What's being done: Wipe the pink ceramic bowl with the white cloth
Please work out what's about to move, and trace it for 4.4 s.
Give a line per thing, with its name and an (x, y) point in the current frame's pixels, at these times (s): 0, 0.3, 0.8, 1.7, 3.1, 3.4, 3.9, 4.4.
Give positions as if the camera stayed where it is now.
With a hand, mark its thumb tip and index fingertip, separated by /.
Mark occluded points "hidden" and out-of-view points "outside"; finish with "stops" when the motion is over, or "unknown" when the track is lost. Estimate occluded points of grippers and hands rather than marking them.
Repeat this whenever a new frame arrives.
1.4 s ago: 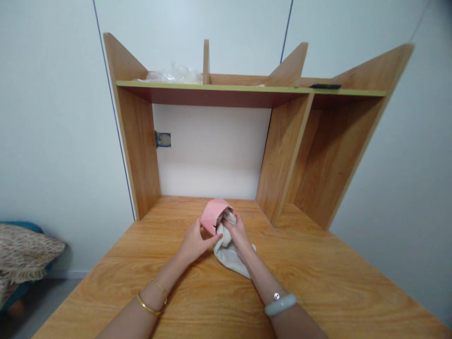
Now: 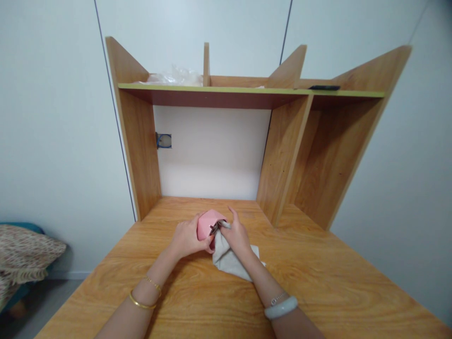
pink ceramic bowl: (210, 227) (213, 225) (220, 214) (214, 223) (216, 217) (217, 219) (215, 221) (212, 228)
left hand: (211, 237)/(205, 214) (213, 234)/(206, 212) (219, 233)/(216, 219) (210, 235)/(207, 215) (217, 231)/(208, 212) (218, 236)/(209, 214) (217, 236)/(207, 213) (213, 236)/(208, 217)
right hand: (222, 226)/(229, 209) (224, 222)/(231, 206) (228, 217)/(230, 210) (224, 224)/(233, 209) (223, 221)/(229, 213) (220, 224)/(228, 215) (223, 224)/(233, 212) (224, 226)/(229, 210)

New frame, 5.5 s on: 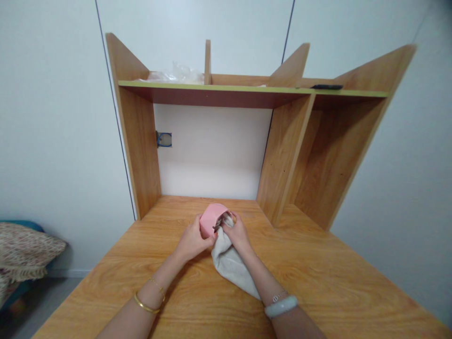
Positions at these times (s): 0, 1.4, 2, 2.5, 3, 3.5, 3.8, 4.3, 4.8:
pink ceramic bowl: (215, 220) (214, 216) (216, 216) (216, 221) (210, 229) (214, 220) (219, 215) (215, 220) (216, 224)
left hand: (215, 236)/(208, 218) (212, 225)/(205, 206) (217, 234)/(209, 217) (216, 239)/(208, 219) (211, 233)/(206, 219) (214, 229)/(204, 209) (219, 231)/(215, 221) (214, 235)/(207, 221) (216, 238)/(209, 222)
right hand: (221, 223)/(229, 212) (227, 218)/(233, 205) (221, 221)/(228, 211) (225, 223)/(236, 207) (221, 228)/(223, 209) (228, 222)/(234, 206) (229, 220)/(236, 207) (224, 222)/(237, 209) (227, 219)/(239, 206)

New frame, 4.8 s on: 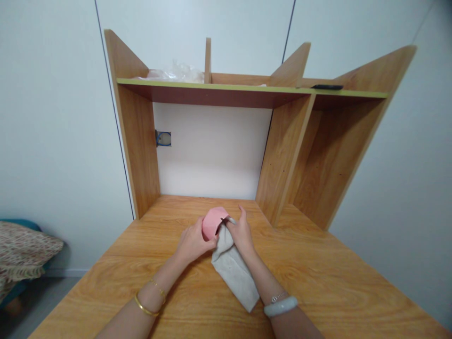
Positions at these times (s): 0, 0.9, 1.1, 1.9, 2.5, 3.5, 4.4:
pink ceramic bowl: (215, 223) (196, 212) (195, 211) (209, 212) (240, 215) (262, 223) (262, 222)
left hand: (215, 238)/(207, 222) (190, 212)/(194, 216) (187, 212)/(193, 213) (204, 216)/(206, 217) (207, 228)/(209, 224) unknown
right hand: (226, 219)/(238, 206) (224, 219)/(231, 211) (223, 218)/(229, 211) (215, 215)/(219, 206) (249, 214)/(245, 216) (270, 219)/(267, 231) (236, 247)/(243, 248)

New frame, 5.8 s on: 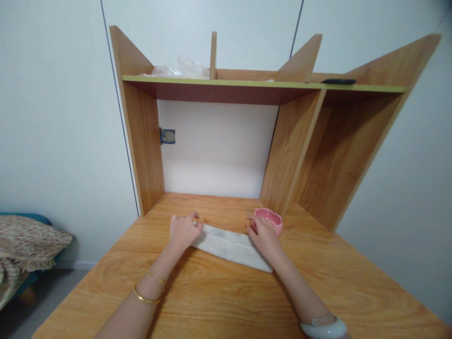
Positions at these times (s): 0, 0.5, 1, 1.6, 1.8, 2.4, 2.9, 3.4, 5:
white cloth: (229, 247) (229, 246) (228, 246) (228, 244) (230, 242) (228, 237) (216, 238) (211, 237) (276, 253)
left hand: (198, 224)/(197, 221) (213, 246)/(218, 251) (212, 250)/(220, 253) (212, 250)/(221, 253) (215, 253)/(226, 254) (215, 253)/(226, 252) (189, 220)/(192, 230) (187, 217)/(190, 224) (198, 220)/(197, 228)
right hand: (249, 227)/(247, 223) (250, 242)/(249, 235) (265, 254)/(272, 254) (262, 248)/(266, 246) (262, 239)/(264, 239) (255, 221)/(254, 221) (216, 217)/(217, 216) (191, 233)/(198, 228) (296, 256)/(305, 260)

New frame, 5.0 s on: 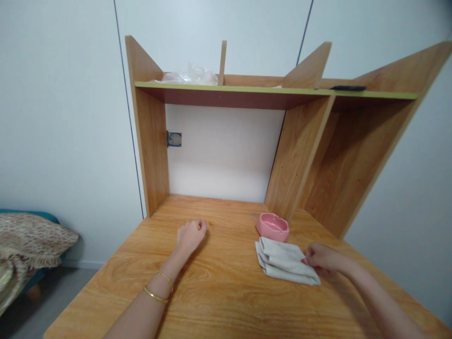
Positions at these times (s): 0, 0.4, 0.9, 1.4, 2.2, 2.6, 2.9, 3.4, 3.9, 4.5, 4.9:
left hand: (204, 223)/(202, 231) (203, 225)/(202, 233) (204, 224)/(203, 234) (216, 234)/(219, 231) (221, 247)/(224, 237) (223, 250)/(222, 236) stops
right hand: (303, 263)/(314, 268) (307, 261)/(312, 264) (277, 237)/(276, 244) (222, 254)/(223, 237) unknown

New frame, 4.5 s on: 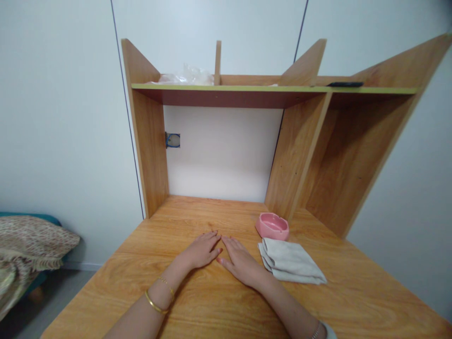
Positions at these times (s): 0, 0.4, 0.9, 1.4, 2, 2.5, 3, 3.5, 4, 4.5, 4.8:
pink ceramic bowl: (273, 227) (273, 227) (273, 227) (273, 227) (273, 227) (272, 227) (250, 224) (229, 238) (200, 226) (178, 217) (174, 216)
right hand: (219, 260)/(222, 240) (219, 260)/(221, 240) (219, 260)/(222, 240) (219, 260)/(221, 240) (282, 219)/(286, 222) (283, 226)/(284, 238) (264, 223)/(258, 222) (241, 233)/(234, 232) (239, 228)/(236, 226) (238, 230)/(234, 229) (237, 230)/(233, 231)

